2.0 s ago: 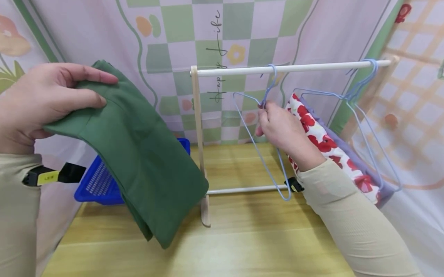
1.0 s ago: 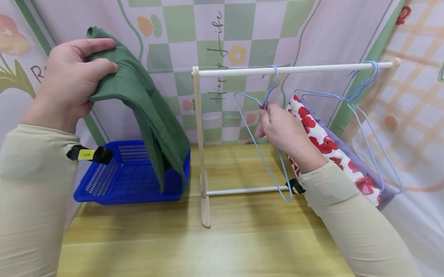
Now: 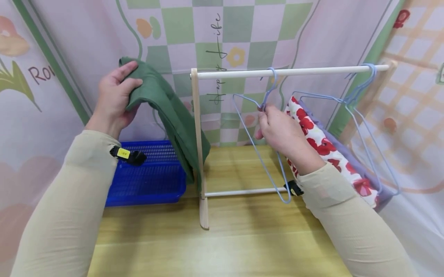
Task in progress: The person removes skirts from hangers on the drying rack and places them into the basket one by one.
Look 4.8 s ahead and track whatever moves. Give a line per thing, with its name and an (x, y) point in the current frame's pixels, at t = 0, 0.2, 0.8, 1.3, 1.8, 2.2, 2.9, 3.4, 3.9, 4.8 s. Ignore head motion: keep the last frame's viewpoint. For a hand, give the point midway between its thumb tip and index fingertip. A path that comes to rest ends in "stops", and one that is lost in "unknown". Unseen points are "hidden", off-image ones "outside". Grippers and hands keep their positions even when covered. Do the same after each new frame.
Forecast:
green skirt: (170, 115) (163, 127) (144, 153) (145, 164) (146, 166) (136, 171) (139, 174) (149, 174) (154, 174) (159, 174)
left hand: (150, 71) (139, 85) (114, 117) (109, 135) (108, 143) (107, 147) (124, 150) (144, 157) (154, 167) (162, 175)

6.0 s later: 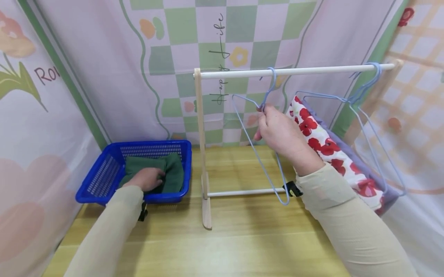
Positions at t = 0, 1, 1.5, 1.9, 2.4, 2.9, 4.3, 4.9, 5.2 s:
green skirt: (160, 168) (163, 169) (146, 176) stops
blue wire hanger: (262, 138) (262, 139) (261, 140) (261, 140) (260, 139) (256, 139) (231, 142) (224, 143) (223, 144)
left hand: (173, 179) (175, 171) (188, 152) (196, 133) (213, 132) (217, 138) stops
right hand: (268, 114) (269, 117) (268, 115) (267, 116) (266, 117) (261, 116) (235, 119) (227, 120) (225, 120)

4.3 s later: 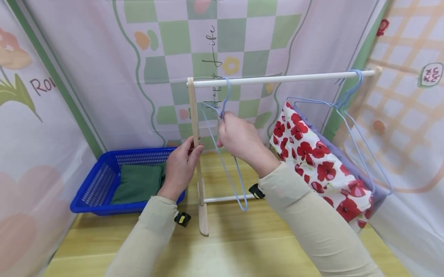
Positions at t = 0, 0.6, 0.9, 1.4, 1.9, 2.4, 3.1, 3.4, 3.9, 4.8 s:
blue wire hanger: (338, 131) (338, 131) (338, 131) (338, 131) (338, 131) (338, 131) (338, 131) (338, 131) (338, 131) (336, 111)
right hand: (228, 125) (220, 125) (219, 126) (221, 127) (224, 115) (238, 110) (281, 111) (307, 112) (339, 113) (347, 119)

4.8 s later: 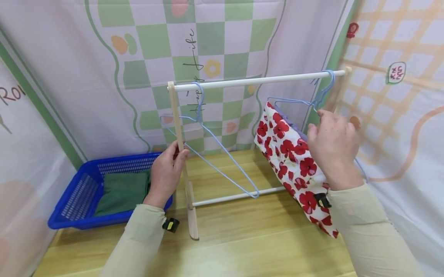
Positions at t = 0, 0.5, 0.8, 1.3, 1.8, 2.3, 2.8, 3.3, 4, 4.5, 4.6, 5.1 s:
red floral white skirt: (293, 165) (320, 175) (338, 176) (333, 172) (325, 170) (317, 170) (308, 171) (300, 174) (295, 181) (291, 184) stops
blue wire hanger: (314, 110) (321, 113) (327, 116) (324, 119) (317, 123) (311, 128) (304, 131) (296, 134) (288, 138) stops
left hand: (195, 146) (201, 160) (206, 166) (210, 162) stops
right hand: (324, 117) (327, 118) (331, 118) (332, 123) (325, 122) (316, 125) (309, 127) (301, 129) (292, 137) (285, 142) (285, 143) (284, 148)

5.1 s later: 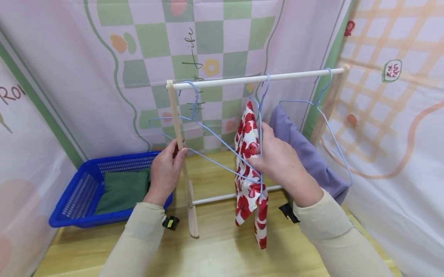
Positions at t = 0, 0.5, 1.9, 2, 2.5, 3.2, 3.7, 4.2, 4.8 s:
red floral white skirt: (249, 168) (247, 170) (241, 169) (241, 168) (242, 167) (237, 171) stops
blue wire hanger: (259, 131) (258, 131) (250, 132) (251, 132) (251, 131) (242, 132) (238, 132) stops
right hand: (263, 140) (265, 145) (259, 148) (258, 145) (259, 124) (247, 118) (243, 119) stops

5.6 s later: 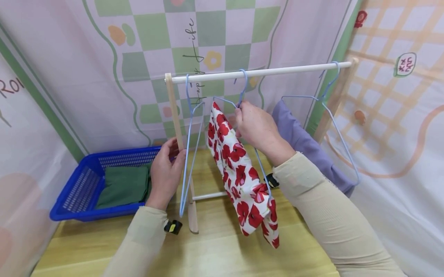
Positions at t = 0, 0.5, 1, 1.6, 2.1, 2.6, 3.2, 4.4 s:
left hand: (191, 145) (197, 170) (224, 175) (232, 171) (230, 167) (227, 164) (225, 165) (221, 167)
right hand: (245, 113) (245, 113) (244, 113) (244, 113) (245, 113) (245, 113) (246, 113) (255, 112)

